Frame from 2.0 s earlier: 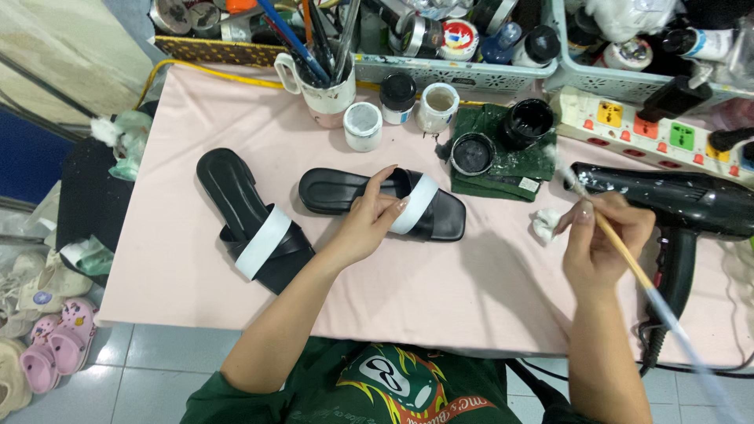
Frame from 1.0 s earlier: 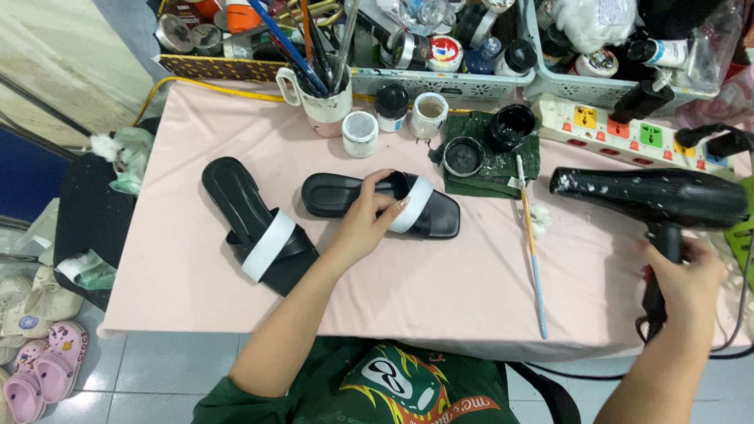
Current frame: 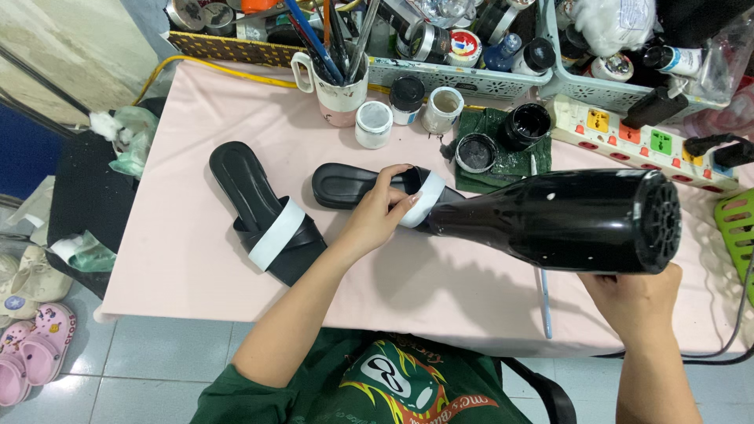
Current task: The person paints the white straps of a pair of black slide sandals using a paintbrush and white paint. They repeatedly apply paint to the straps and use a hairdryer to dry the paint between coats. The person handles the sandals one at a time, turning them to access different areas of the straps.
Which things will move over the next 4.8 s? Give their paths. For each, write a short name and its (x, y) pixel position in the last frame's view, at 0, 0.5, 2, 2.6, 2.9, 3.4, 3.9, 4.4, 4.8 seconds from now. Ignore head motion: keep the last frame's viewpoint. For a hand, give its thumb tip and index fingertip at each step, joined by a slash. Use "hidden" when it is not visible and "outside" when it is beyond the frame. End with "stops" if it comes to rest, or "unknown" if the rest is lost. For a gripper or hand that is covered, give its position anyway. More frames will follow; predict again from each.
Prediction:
black paint-spattered hairdryer: (580, 221) (599, 241) (546, 309) (579, 268) (583, 258) (641, 212) (658, 210) (584, 217) (578, 224)
right hand: (579, 254)/(594, 246) (598, 254)/(616, 239) (563, 272)/(581, 268) (581, 265)/(591, 254) (578, 272)/(584, 258) (620, 242)/(648, 234) (628, 266)/(649, 258) (571, 251)/(590, 235) (572, 257)/(591, 236)

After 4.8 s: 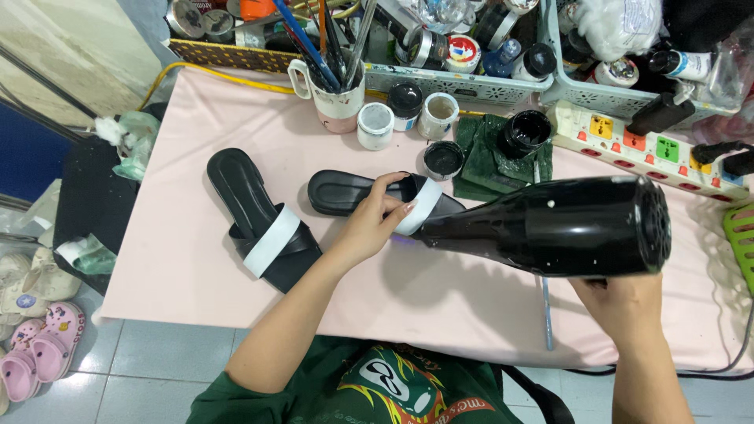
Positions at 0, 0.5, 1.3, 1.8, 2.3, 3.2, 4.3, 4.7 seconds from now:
black slide sandal with white strap: (386, 204) (388, 204) (390, 209) (385, 230) (385, 226) stops
black paint-spattered hairdryer: (571, 228) (696, 179) (665, 201) stops
left hand: (408, 208)/(400, 177) (409, 207)/(407, 190) (402, 204)/(408, 203) (389, 203)/(400, 196) (389, 225)/(393, 230) (372, 280)/(380, 240) (356, 275)/(364, 252) (380, 241)/(356, 242)
right hand: (567, 262)/(585, 240) (673, 236)/(691, 242) (651, 244)/(681, 233) (444, 273)/(434, 280) (427, 316)/(424, 324) (434, 257)/(410, 223) (407, 228)/(408, 227) (410, 224)/(405, 221)

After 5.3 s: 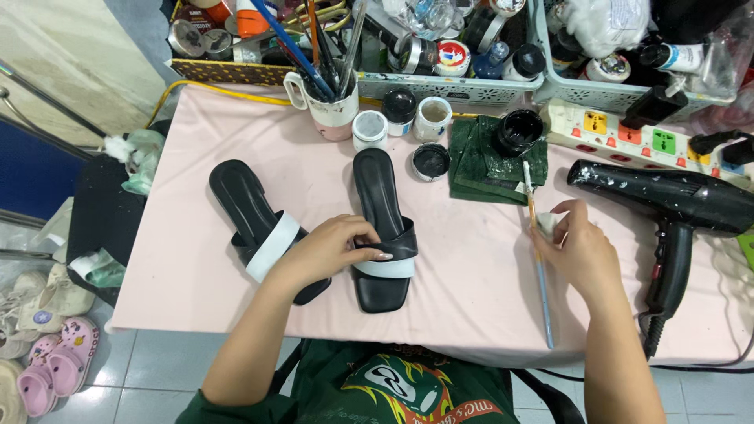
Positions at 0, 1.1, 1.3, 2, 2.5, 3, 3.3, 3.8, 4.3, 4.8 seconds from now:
paintbrush with wood and blue handle: (537, 251) (590, 236) (607, 231) (538, 166) (536, 157) (511, 262) (504, 272) (509, 283) (557, 272) (515, 300)
left hand: (382, 259)/(373, 246) (370, 254)/(370, 247) (371, 253)/(370, 246) (373, 258)/(364, 243) (371, 260)/(364, 242) (370, 261)/(363, 241) (371, 261)/(362, 243) (371, 259)/(364, 247) (374, 260)/(371, 248) (369, 249)/(368, 245)
right hand: (531, 237)/(558, 215) (593, 208)/(607, 192) (624, 222)/(627, 218) (484, 157)/(486, 155) (487, 153)/(496, 157) (442, 240)/(454, 246) (435, 246)/(451, 252) (443, 251)/(458, 257) (504, 243)/(513, 243) (455, 273)/(466, 271)

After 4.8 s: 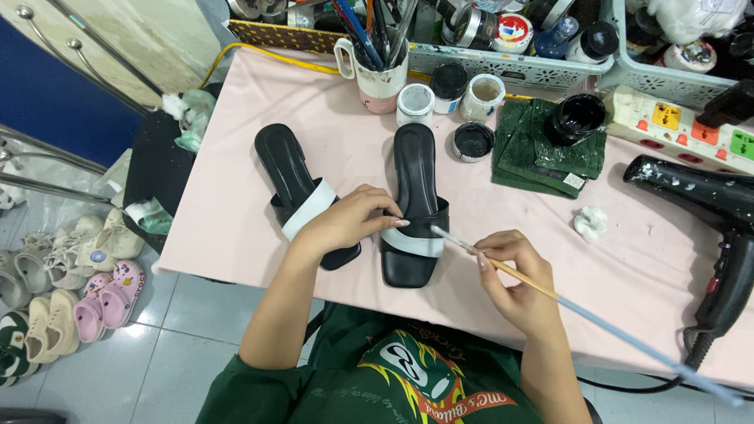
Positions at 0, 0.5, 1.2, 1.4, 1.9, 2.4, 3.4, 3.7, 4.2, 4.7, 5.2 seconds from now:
black slide sandal with white strap: (413, 206) (413, 206) (413, 205) (413, 206) (443, 199) (443, 199) (433, 189) (436, 199) (438, 205) stops
paintbrush with wood and blue handle: (548, 293) (521, 294) (593, 267) (561, 251) (523, 267) (510, 282) (564, 267) (659, 217) (582, 137) (577, 111) (635, 288)
left hand: (398, 225)/(397, 221) (398, 224)/(396, 217) (398, 215)/(398, 210) (397, 215)/(395, 213) (426, 215)/(429, 212) (453, 175)/(449, 204) (393, 197)/(436, 169) (407, 197)/(461, 210) (450, 204)/(450, 226) (448, 207)/(460, 214) (447, 214)/(458, 217)
right hand: (486, 259)/(497, 257) (464, 257)/(479, 254) (518, 222)/(528, 223) (534, 206)/(530, 202) (485, 250)/(525, 248) (477, 251)/(514, 256) (538, 215)/(548, 209) (627, 149)/(638, 144) (516, 139)/(523, 139) (512, 125)/(521, 134) (550, 236)/(566, 240)

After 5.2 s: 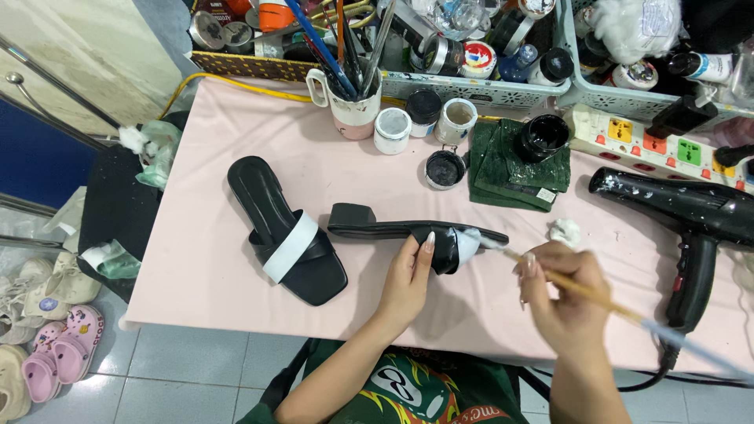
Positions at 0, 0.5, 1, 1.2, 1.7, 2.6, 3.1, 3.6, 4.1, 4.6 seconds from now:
black slide sandal with white strap: (419, 234) (419, 235) (420, 235) (418, 235) (421, 233) (392, 214) (396, 219) stops
paintbrush with wood and blue handle: (613, 306) (537, 327) (546, 332) (604, 339) (681, 326) (658, 236) (558, 329) (566, 331) (558, 333) (552, 333)
left hand: (429, 243)/(439, 243) (432, 244)/(443, 246) (433, 243)/(444, 248) (431, 244)/(446, 248) (421, 226)/(439, 240) (428, 247)/(434, 241) (435, 253)/(442, 245) (435, 253)/(440, 245) (424, 250)/(432, 245) (424, 253)/(430, 246)
right hand: (530, 260)/(545, 264) (480, 276)/(495, 277) (483, 275)/(496, 272) (527, 275)/(548, 278) (669, 292)/(667, 300) (612, 201)/(626, 214) (528, 294)/(563, 300) (539, 292)/(571, 301) (535, 303)/(567, 311) (526, 293)/(557, 305)

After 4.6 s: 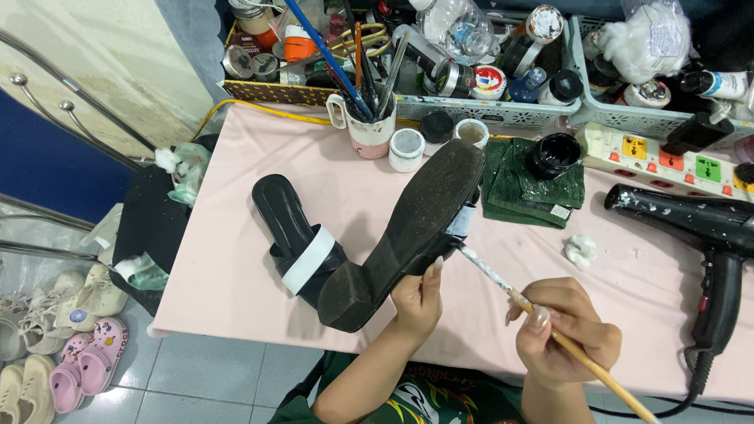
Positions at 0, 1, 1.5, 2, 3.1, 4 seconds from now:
paintbrush with wood and blue handle: (562, 340) (560, 340) (559, 340) (564, 345) (535, 343) (540, 349)
left hand: (436, 264)/(443, 258) (436, 266)/(443, 263) (436, 264)/(441, 281) (426, 260)/(430, 257) (415, 252)/(426, 241) (404, 248)/(426, 244)
right hand: (535, 301)/(566, 313) (533, 302)/(562, 314) (535, 307)/(563, 314) (548, 310)/(576, 321) (509, 314)/(519, 318) (512, 318)/(529, 321)

